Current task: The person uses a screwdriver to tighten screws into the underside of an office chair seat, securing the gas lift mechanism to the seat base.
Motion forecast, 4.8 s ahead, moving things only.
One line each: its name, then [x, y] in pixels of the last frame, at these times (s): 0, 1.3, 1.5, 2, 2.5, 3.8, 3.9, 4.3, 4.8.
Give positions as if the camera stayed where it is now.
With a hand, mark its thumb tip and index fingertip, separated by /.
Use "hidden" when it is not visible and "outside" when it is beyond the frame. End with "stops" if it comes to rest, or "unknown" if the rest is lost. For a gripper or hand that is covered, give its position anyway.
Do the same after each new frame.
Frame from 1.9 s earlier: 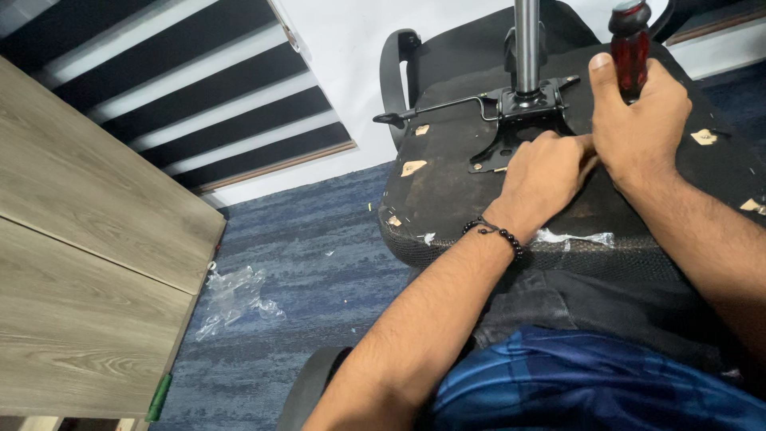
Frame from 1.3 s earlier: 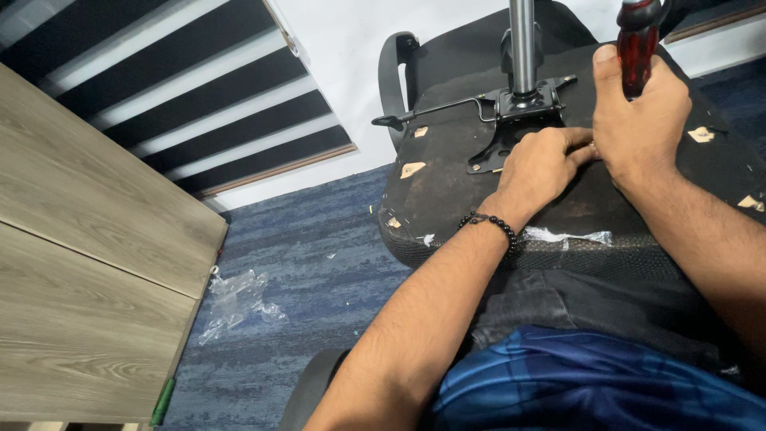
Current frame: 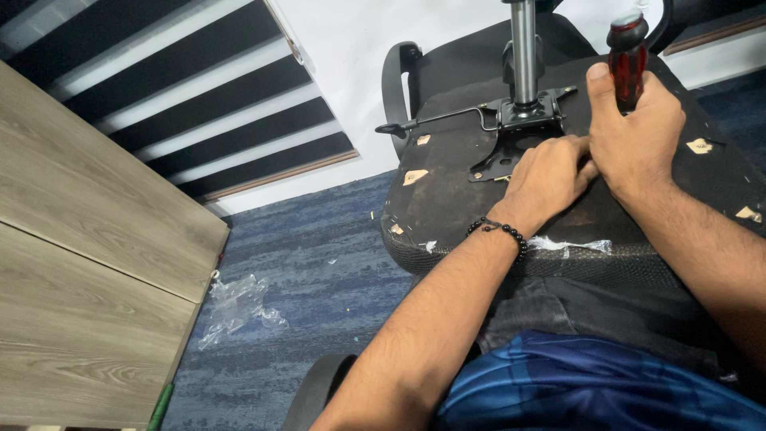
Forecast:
red and black screwdriver: [628, 69] [671, 56] [579, 102] [579, 111] [562, 117] [528, 166] [531, 167] [535, 157] [537, 153]
brass-colored screw: [502, 178] [502, 178] [502, 178] [509, 176] [518, 173] hidden hidden hidden hidden
left hand: [598, 164]/[594, 152] [593, 172]/[595, 159] [587, 179]/[581, 176] [570, 158]/[559, 141] [525, 175]/[514, 162] [528, 198]/[521, 192] [529, 200]/[521, 192] [532, 185]/[520, 172] [535, 182]/[513, 202]
right hand: [596, 76]/[605, 108] [634, 69]/[639, 82] [577, 107]/[592, 115] [551, 113]/[578, 124] [538, 124]/[568, 129] [528, 180]/[517, 166] [528, 180]/[518, 167] [531, 171]/[530, 154] [530, 166]/[535, 149]

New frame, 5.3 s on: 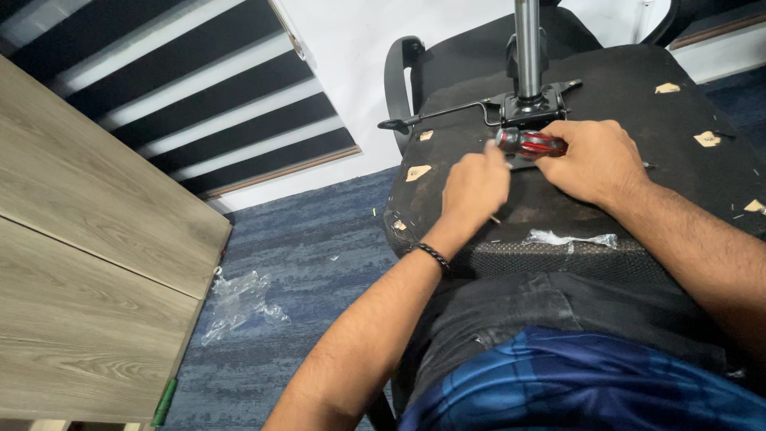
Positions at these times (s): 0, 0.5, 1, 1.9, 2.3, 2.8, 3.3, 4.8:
brass-colored screw: [496, 219] [528, 204] [528, 204] [515, 189] [469, 170] [506, 170] [547, 170] hidden
left hand: [492, 141]/[501, 185] [475, 129]/[492, 159] [523, 174]/[491, 184] [523, 156]/[512, 187] [476, 135]/[475, 155] [529, 180]/[524, 170] [544, 179]/[536, 176] [550, 188]/[534, 189]
right hand: [537, 156]/[540, 141] [534, 158]/[540, 140] [534, 157]/[537, 142] [535, 162]/[537, 153] [530, 172]/[535, 151] [547, 157]/[550, 145] [554, 159]/[561, 147] [540, 163]/[542, 150]

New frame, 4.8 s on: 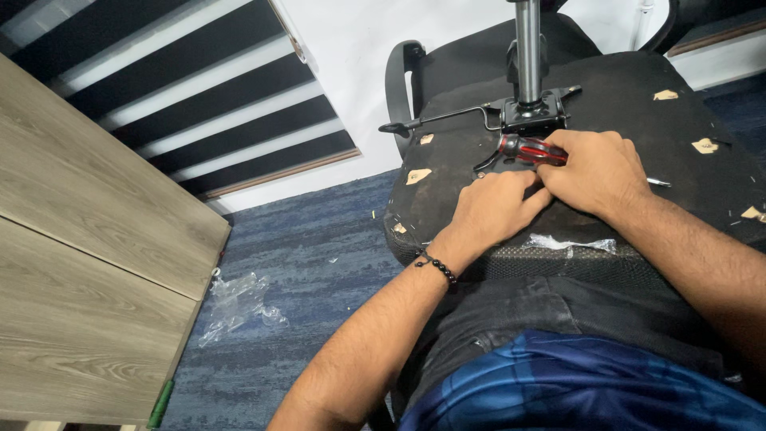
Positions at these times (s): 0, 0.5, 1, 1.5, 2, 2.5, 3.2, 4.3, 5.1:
red and black screwdriver: [546, 152] [581, 121] [729, 85] [740, 97] [750, 125] [763, 163] outside [738, 149] [722, 155]
black chair seat with gas lift mechanism: [572, 159] [572, 159] [572, 153] [568, 153] [578, 155] [581, 151] [585, 149] [578, 156] [572, 149]
left hand: [552, 191]/[536, 192] [545, 180]/[527, 194] [544, 194]/[520, 212] [534, 190]/[509, 211] [490, 170]/[474, 189] [440, 143]/[432, 161] [672, 271]/[654, 264] [456, 162]/[456, 164] [401, 155]/[411, 174]
right hand: [543, 165]/[544, 153] [579, 135]/[589, 121] [686, 100]/[699, 100] [683, 119]/[683, 118] [716, 149]/[712, 161] [722, 164]/[744, 169] [719, 132]/[734, 114] [693, 163]/[707, 151] [674, 163]/[672, 154]

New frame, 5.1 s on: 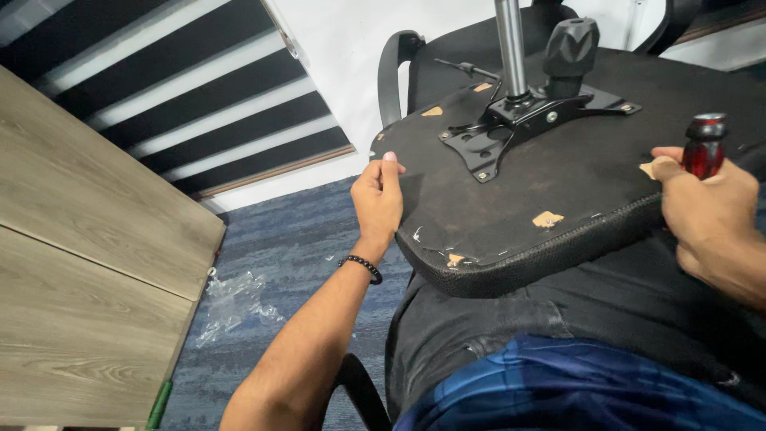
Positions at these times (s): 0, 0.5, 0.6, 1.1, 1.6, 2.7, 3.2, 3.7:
red and black screwdriver: [704, 156] [676, 228] [667, 228] [574, 172] [629, 121] [748, 104] [744, 131] [522, 158]
black chair seat with gas lift mechanism: [557, 150] [579, 148] [577, 150] [573, 151] [565, 149] [577, 154] [565, 155] [564, 145]
left hand: [390, 155]/[401, 173] [406, 140]/[413, 157] [412, 142]/[416, 156] [449, 147]/[449, 169] [522, 190]/[505, 205] [521, 189]/[500, 210] [500, 182]/[481, 202] [502, 182]/[488, 192]
right hand: [658, 163]/[656, 155] [651, 226]/[637, 215] [638, 239]/[626, 223] [538, 182]/[546, 139] [626, 140]/[654, 125] [700, 112]/[707, 119] [691, 141]/[706, 141] [486, 165]/[489, 121]

